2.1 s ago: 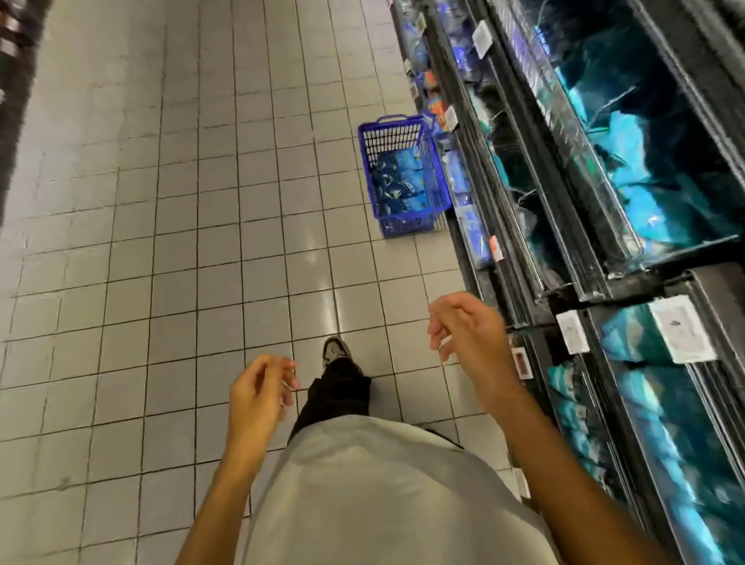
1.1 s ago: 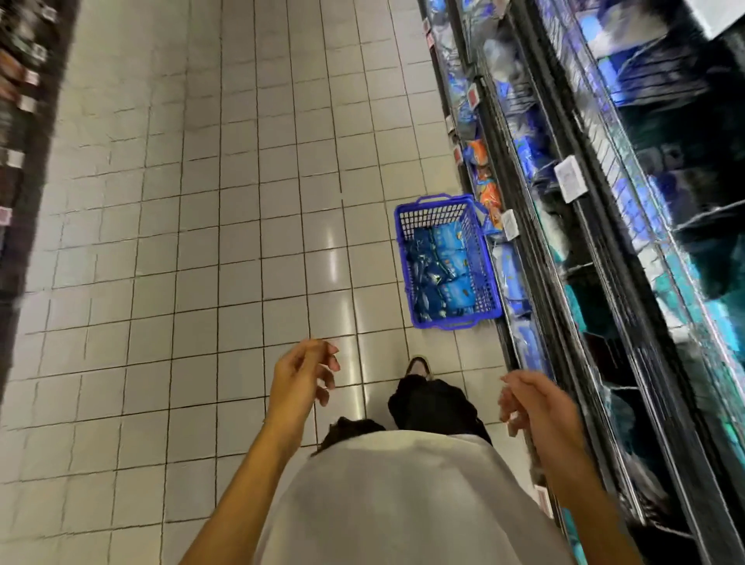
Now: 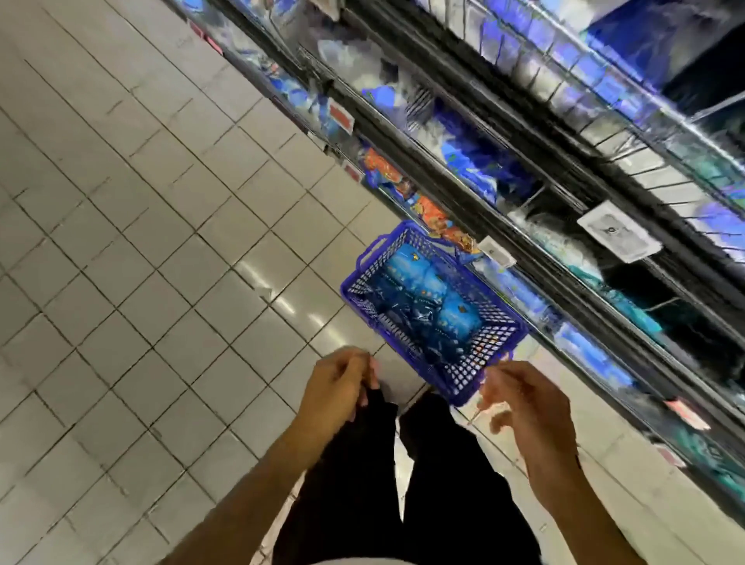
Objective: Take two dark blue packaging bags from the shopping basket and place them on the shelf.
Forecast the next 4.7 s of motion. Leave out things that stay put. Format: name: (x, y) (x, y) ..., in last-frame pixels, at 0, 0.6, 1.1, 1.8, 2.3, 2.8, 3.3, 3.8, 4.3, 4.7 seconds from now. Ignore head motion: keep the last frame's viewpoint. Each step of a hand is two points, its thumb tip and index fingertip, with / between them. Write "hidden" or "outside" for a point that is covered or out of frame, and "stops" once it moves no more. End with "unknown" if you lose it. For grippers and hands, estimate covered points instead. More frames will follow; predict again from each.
dark blue salt pouch: (396, 280) (396, 280) (400, 291) (408, 311) (388, 316) (488, 405) outside outside outside outside
dark blue salt pouch: (424, 301) (424, 301) (423, 299) (430, 302) (502, 345) hidden hidden hidden hidden hidden
left hand: (360, 356)/(375, 375) (399, 296)/(393, 301) unknown
right hand: (491, 372)/(485, 378) (435, 318)/(435, 327) (411, 301)/(426, 300) (443, 323)/(448, 313) (480, 364)/(464, 342) outside/(676, 434) outside outside outside outside

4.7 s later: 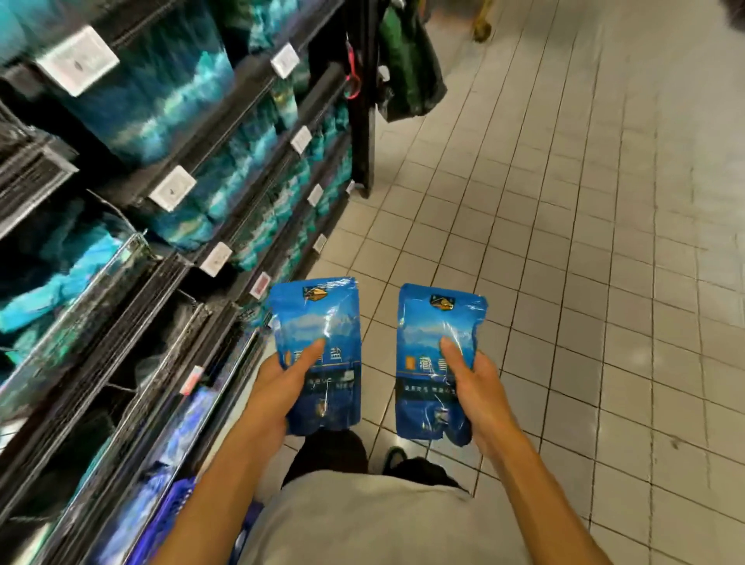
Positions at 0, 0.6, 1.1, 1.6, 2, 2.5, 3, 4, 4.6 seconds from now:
dark blue salt pouch: (318, 354) (331, 152) (349, 28) outside outside outside outside outside outside
dark blue salt pouch: (438, 363) (412, 166) (420, 20) outside outside outside outside outside outside
left hand: (325, 342)/(321, 337) (339, 150)/(337, 162) (349, 29)/(347, 36) outside outside outside outside outside outside
right hand: (443, 338)/(432, 343) (420, 160)/(413, 170) (423, 12)/(415, 32) outside outside outside outside outside outside

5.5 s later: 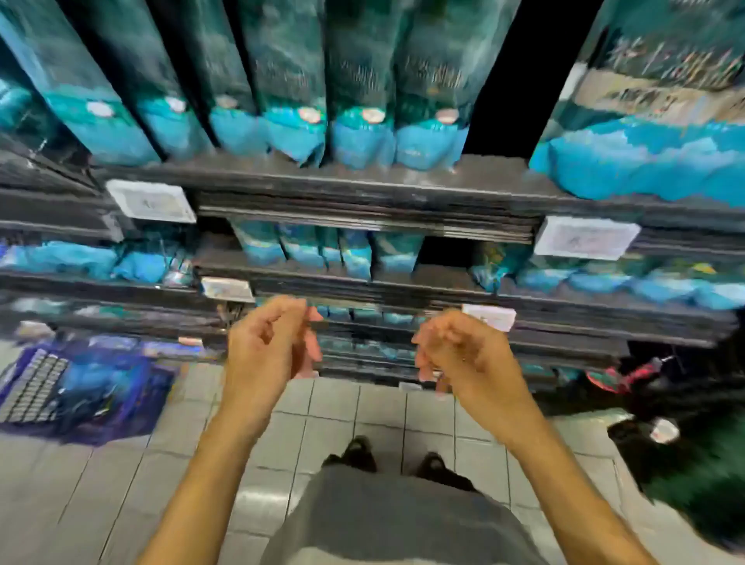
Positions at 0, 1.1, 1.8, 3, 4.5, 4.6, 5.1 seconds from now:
dark blue salt pouch: hidden hidden hidden hidden (83, 398) (68, 403) outside
dark blue salt pouch: hidden hidden hidden hidden (118, 403) (107, 405) outside
left hand: (307, 297)/(323, 321) outside outside outside (89, 403)/(85, 409) (76, 408)/(69, 410) outside
right hand: (422, 339)/(416, 349) outside outside outside (106, 411)/(125, 405) (97, 412)/(110, 408) outside

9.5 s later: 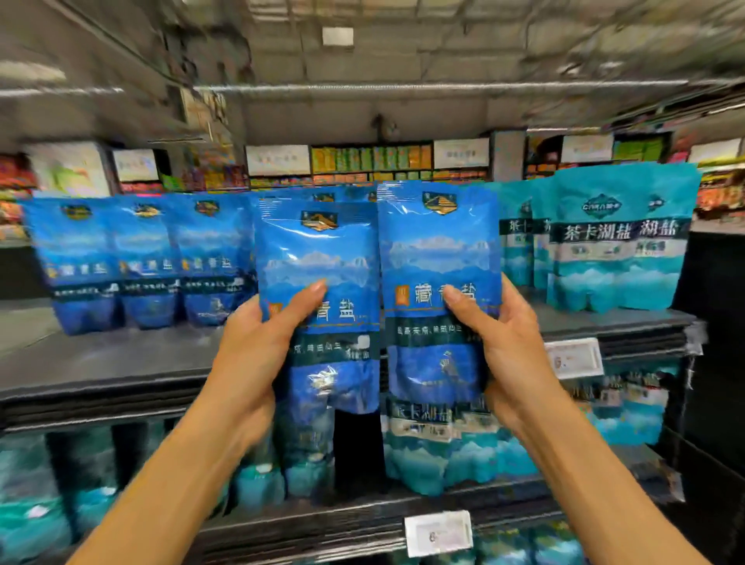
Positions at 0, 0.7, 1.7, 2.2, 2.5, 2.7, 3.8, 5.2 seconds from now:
dark blue salt pouch: (320, 306) (82, 262) (44, 268) (45, 268) (42, 270) (34, 270) (25, 268) outside
dark blue salt pouch: (440, 291) (219, 246) (152, 263) (148, 261) stops
left hand: (322, 290)/(326, 286) (86, 253)/(108, 253) (58, 325)/(63, 304) (56, 322)/(65, 302) (61, 323)/(71, 302) (59, 320)/(73, 302) (47, 341)/(67, 319) outside/(0, 298)
right hand: (443, 295)/(445, 273) (207, 248)/(223, 230) (150, 296)/(179, 289) (130, 307)/(153, 299) (102, 324)/(116, 321) (96, 324)/(111, 320) (109, 328)/(118, 328) (83, 319)/(118, 317)

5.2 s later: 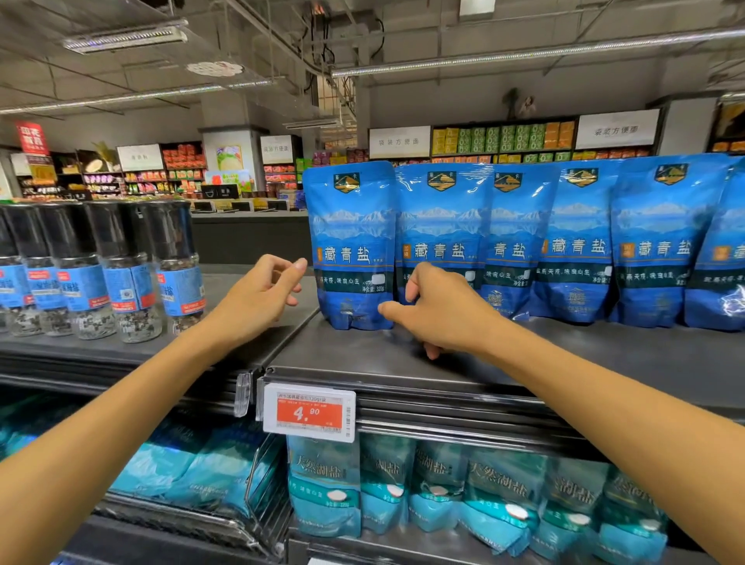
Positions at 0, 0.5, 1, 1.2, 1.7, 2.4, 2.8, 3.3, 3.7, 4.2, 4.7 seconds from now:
left hand: (304, 259)/(302, 272) (205, 339)/(239, 347) outside outside unknown
right hand: (386, 305)/(415, 307) (323, 433)/(328, 429) outside outside outside outside outside outside outside outside outside

